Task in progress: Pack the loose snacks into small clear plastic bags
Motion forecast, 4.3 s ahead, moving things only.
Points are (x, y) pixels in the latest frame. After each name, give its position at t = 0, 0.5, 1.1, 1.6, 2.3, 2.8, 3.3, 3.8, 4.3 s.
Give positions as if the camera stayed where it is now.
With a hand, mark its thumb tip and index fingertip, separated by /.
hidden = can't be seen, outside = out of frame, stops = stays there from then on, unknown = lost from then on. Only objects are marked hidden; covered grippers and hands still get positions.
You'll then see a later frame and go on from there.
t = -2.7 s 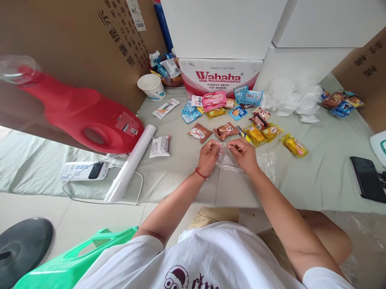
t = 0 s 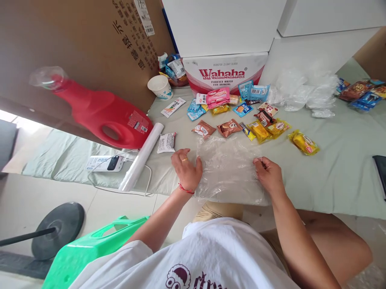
clear plastic bag: (229, 169) (240, 170) (237, 181) (231, 174) (231, 174) (231, 174) (231, 174) (231, 174) (234, 172)
pink snack packet: (218, 97) (218, 97) (218, 97) (218, 97) (221, 94) (236, 172) (237, 168) stops
left hand: (198, 158)/(193, 152) (219, 159)/(222, 147) (220, 159)/(222, 146) (220, 155)/(225, 147) (221, 154)/(228, 147) (221, 153)/(228, 147) (221, 153)/(227, 147) (220, 152)/(227, 145) (212, 147)/(219, 140)
right hand: (255, 159)/(255, 167) (275, 158)/(273, 155) (242, 181)/(234, 171) (249, 152)/(249, 147) (224, 98)/(222, 88) (240, 166)/(234, 157) (238, 176)/(229, 158) (232, 175)/(228, 155) (236, 145)/(236, 138)

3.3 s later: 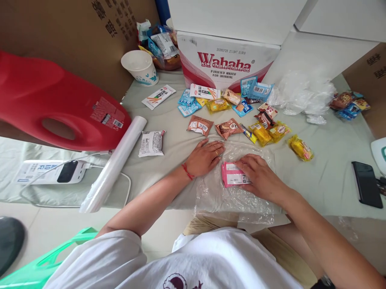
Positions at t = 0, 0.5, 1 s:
left hand: (220, 158)/(226, 151) (219, 157)/(226, 149) (210, 151)/(217, 143)
right hand: (240, 185)/(231, 165) (234, 184)/(230, 162) (236, 149)/(235, 141)

